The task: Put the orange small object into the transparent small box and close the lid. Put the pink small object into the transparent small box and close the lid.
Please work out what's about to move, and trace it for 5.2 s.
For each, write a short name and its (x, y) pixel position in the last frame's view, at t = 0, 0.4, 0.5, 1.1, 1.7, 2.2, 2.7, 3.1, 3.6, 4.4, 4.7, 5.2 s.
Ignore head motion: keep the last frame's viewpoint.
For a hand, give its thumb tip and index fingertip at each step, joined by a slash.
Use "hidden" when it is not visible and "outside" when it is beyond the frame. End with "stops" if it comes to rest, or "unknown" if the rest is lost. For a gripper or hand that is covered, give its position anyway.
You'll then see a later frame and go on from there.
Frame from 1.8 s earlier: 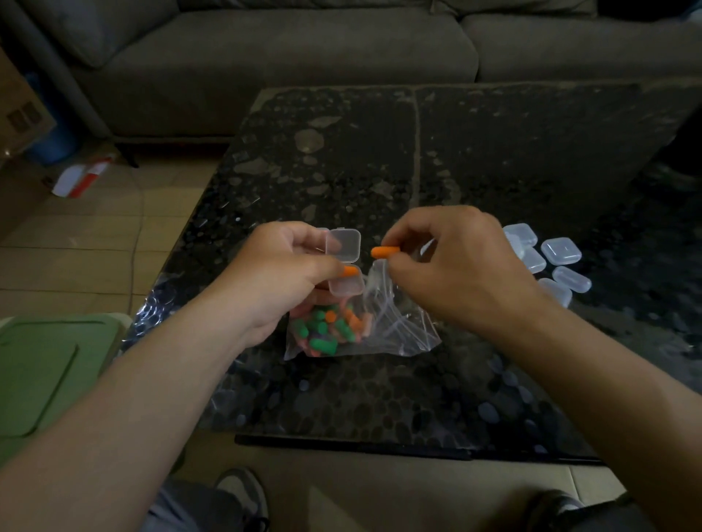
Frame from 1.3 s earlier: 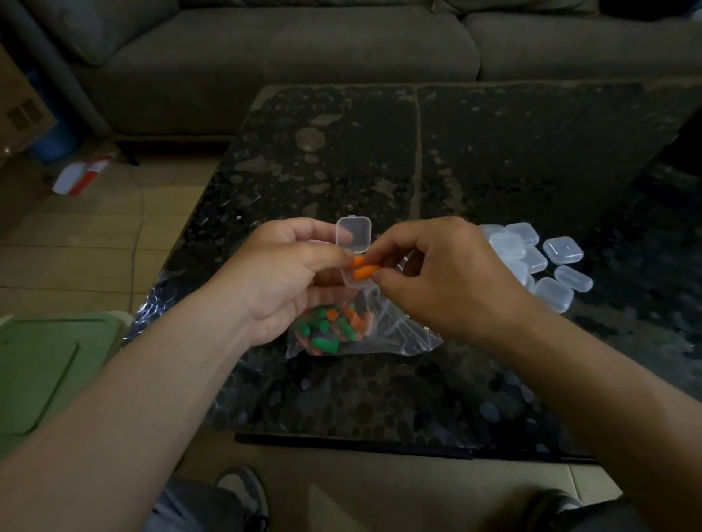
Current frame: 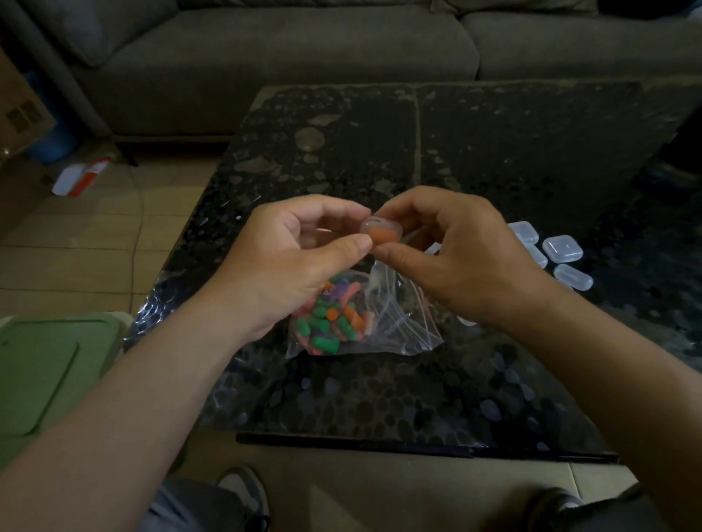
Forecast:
small transparent hinged box: (381, 229) (375, 235) (375, 234) (380, 211) (379, 232) (397, 234) stops
small transparent hinged box: (467, 321) (467, 321) (467, 321) (467, 321) (467, 321) (467, 321) (467, 321) (467, 321) (467, 321) (467, 321) (473, 309) (416, 250)
orange foam earplug: (381, 230) (375, 232) (375, 232) (380, 208) (378, 229) (396, 231) stops
orange foam earplug: (381, 237) (375, 240) (375, 240) (380, 215) (379, 235) (397, 237) stops
left hand: (365, 244)/(371, 222) (360, 241)/(366, 225) (359, 241)/(365, 224) (332, 238)/(337, 181) (384, 271)/(387, 250) (397, 267)/(392, 268) (396, 268)/(392, 270) (395, 270)/(392, 271) (393, 270)/(383, 275) (467, 321)/(454, 302) (472, 327)/(470, 303) (416, 263)/(416, 233)
right hand: (373, 243)/(373, 224) (376, 236)/(368, 223) (377, 237)/(369, 224) (395, 227)/(381, 191) (387, 277)/(374, 223) (400, 273)/(392, 222) (402, 271)/(392, 224) (398, 275)/(389, 224) (414, 265)/(396, 223) (480, 271)/(478, 274) (482, 279)/(492, 284) (437, 246)/(431, 248)

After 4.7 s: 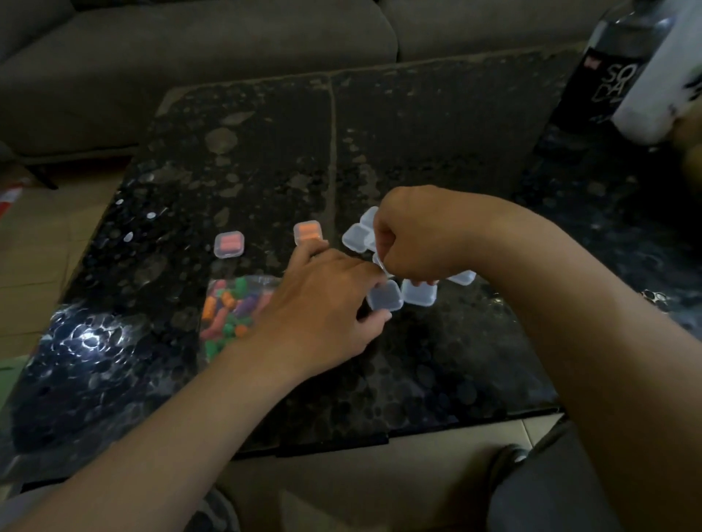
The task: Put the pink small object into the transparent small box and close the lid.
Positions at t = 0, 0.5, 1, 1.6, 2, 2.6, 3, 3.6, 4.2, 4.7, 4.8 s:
small transparent hinged box: (385, 295) (310, 246) (275, 233) (277, 235) (258, 239) (233, 274) (238, 293) (244, 297) (242, 295) (261, 284) (263, 285)
clear zip bag of colorful earplugs: (235, 313) (235, 313) (235, 313) (235, 313) (235, 313) (235, 313) (269, 334) (270, 334) (263, 336) (250, 346) (250, 346)
pale pink foam earplug: hidden hidden hidden hidden hidden (284, 334) (284, 334) hidden hidden (266, 285) (267, 286)
left hand: (386, 313)/(382, 289) (313, 259)/(308, 228) (274, 244)/(270, 214) (267, 251)/(275, 224) (230, 217)/(231, 203) (236, 272)/(238, 236) (242, 295)/(236, 256) (250, 300)/(238, 264) (249, 297)/(237, 263) (264, 285)/(261, 243) (263, 287)/(261, 241)
right hand: (386, 265)/(395, 268) (327, 239)/(324, 241) (275, 238)/(267, 238) (275, 238)/(265, 233) (271, 271)/(257, 234) (329, 273)/(319, 266) (295, 321)/(288, 330) (293, 325)/(288, 336) (294, 292)/(288, 286) (270, 291)/(257, 261) (270, 292)/(259, 260)

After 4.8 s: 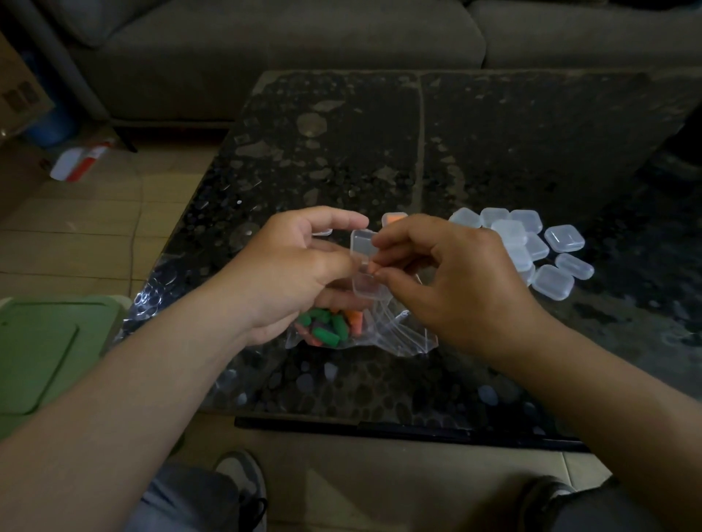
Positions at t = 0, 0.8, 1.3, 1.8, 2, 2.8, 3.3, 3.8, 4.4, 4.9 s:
small transparent hinged box: (370, 264) (351, 258) (328, 266) (326, 270) (326, 268) (319, 268) (316, 269) (302, 268) (294, 266) (288, 267)
clear zip bag of colorful earplugs: (364, 321) (364, 321) (364, 321) (347, 321) (343, 319) (324, 316) (324, 317) (329, 311) (329, 307) (322, 311)
pale pink foam earplug: (372, 267) (359, 269) (333, 277) (332, 280) (332, 278) (324, 278) (320, 280) (306, 279) (298, 277) (290, 277)
left hand: (375, 266)/(372, 223) (363, 270)/(355, 223) (339, 279)/(338, 232) (340, 276)/(335, 238) (339, 276)/(334, 237) (329, 276)/(327, 236) (322, 279)/(323, 238) (309, 277)/(311, 239) (298, 275)/(302, 237) (293, 277)/(295, 236)
right hand: (377, 272)/(372, 240) (386, 263)/(377, 244) (391, 303)/(387, 301) (367, 317)/(357, 333) (361, 315)/(357, 329) (329, 314)/(343, 323) (329, 321)/(339, 316) (359, 302)/(347, 306) (355, 312)/(343, 303) (345, 314)/(352, 326)

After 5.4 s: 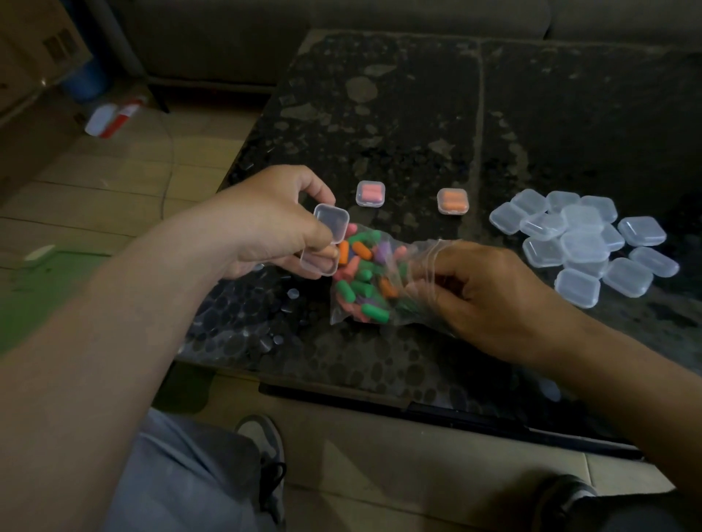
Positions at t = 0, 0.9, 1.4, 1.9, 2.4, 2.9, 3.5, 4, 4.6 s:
small transparent hinged box: (326, 239) (353, 267) (357, 252) (351, 244) (364, 262) (364, 262) (368, 264) (386, 228) (406, 240)
clear zip bag of colorful earplugs: (387, 281) (416, 312) (412, 314) (416, 312) (411, 315) (401, 313) (395, 315) (420, 276) (437, 278)
pale pink foam earplug: (327, 251) (355, 273) (360, 259) (354, 251) (366, 269) (365, 272) (370, 273) (392, 236) (411, 248)
left hand: (326, 256)/(335, 211) (361, 274)/(369, 259) (368, 261)/(370, 243) (363, 255)/(367, 240) (368, 270)/(378, 256) (375, 266)/(378, 259) (384, 266)/(384, 258) (401, 232)/(398, 212) (421, 247)/(414, 227)
right hand: (411, 286)/(397, 279) (435, 311)/(402, 276) (427, 323)/(427, 347) (438, 321)/(437, 331) (429, 317)/(416, 328) (409, 293)/(395, 297) (389, 281)/(397, 285) (431, 257)/(416, 238) (447, 276)/(465, 270)

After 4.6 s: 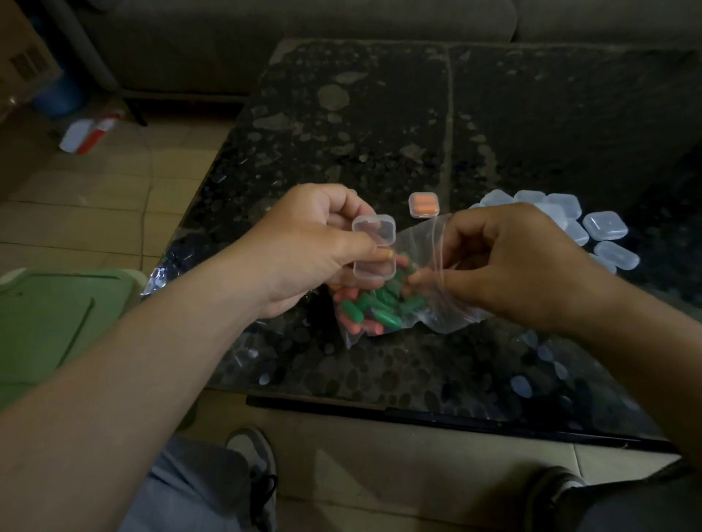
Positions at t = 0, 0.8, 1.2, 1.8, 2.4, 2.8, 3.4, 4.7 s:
small transparent hinged box: (374, 247) (407, 238) (409, 237) (422, 227) (422, 233) (425, 212) (354, 156) (346, 188)
clear zip bag of colorful earplugs: (399, 285) (387, 304) stops
pale pink foam earplug: (380, 255) (405, 245) (409, 243) (424, 224) (425, 230) (428, 209) (354, 150) (346, 185)
pale pink foam earplug: (418, 277) (415, 259) (409, 256) (423, 231) (424, 236) (428, 214) (354, 159) (346, 192)
left hand: (389, 253)/(380, 234) (419, 243)/(407, 227) (416, 244)/(409, 223) (398, 226)/(421, 212) (423, 239)/(432, 217) (404, 225)/(399, 194) (323, 188)/(326, 139) (325, 223)/(330, 180)
right hand: (416, 281)/(432, 274) (421, 260)/(409, 251) (436, 242)/(424, 239) (435, 234)/(428, 215) (435, 236)/(427, 229) (442, 216)/(431, 196) (372, 219)/(362, 140) (357, 243)/(356, 182)

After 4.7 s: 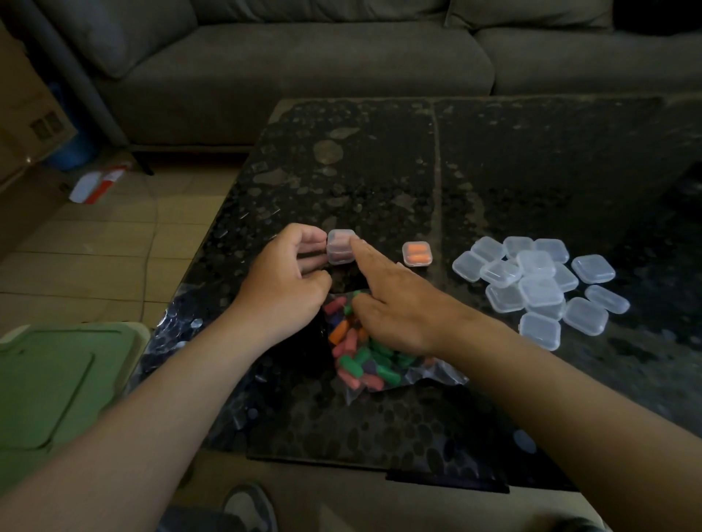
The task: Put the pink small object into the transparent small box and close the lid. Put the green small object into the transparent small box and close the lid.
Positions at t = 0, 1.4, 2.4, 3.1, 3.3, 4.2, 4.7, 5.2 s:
small transparent hinged box: (500, 272) (500, 272) hidden (506, 274) (496, 285) (465, 237) (453, 251) (441, 253)
left hand: (322, 275)/(326, 236) (320, 273)/(324, 235) (418, 269)/(431, 258) (488, 286)/(507, 262) (490, 291)/(499, 277) (465, 256)/(470, 239) (465, 261)/(455, 228) (416, 218)/(440, 222)
right hand: (353, 295)/(351, 235) (358, 295)/(333, 254) (481, 264)/(466, 242) (561, 273)/(550, 249) (564, 269)/(548, 252) (469, 250)/(462, 222) (458, 262)/(452, 234) (454, 293)/(430, 257)

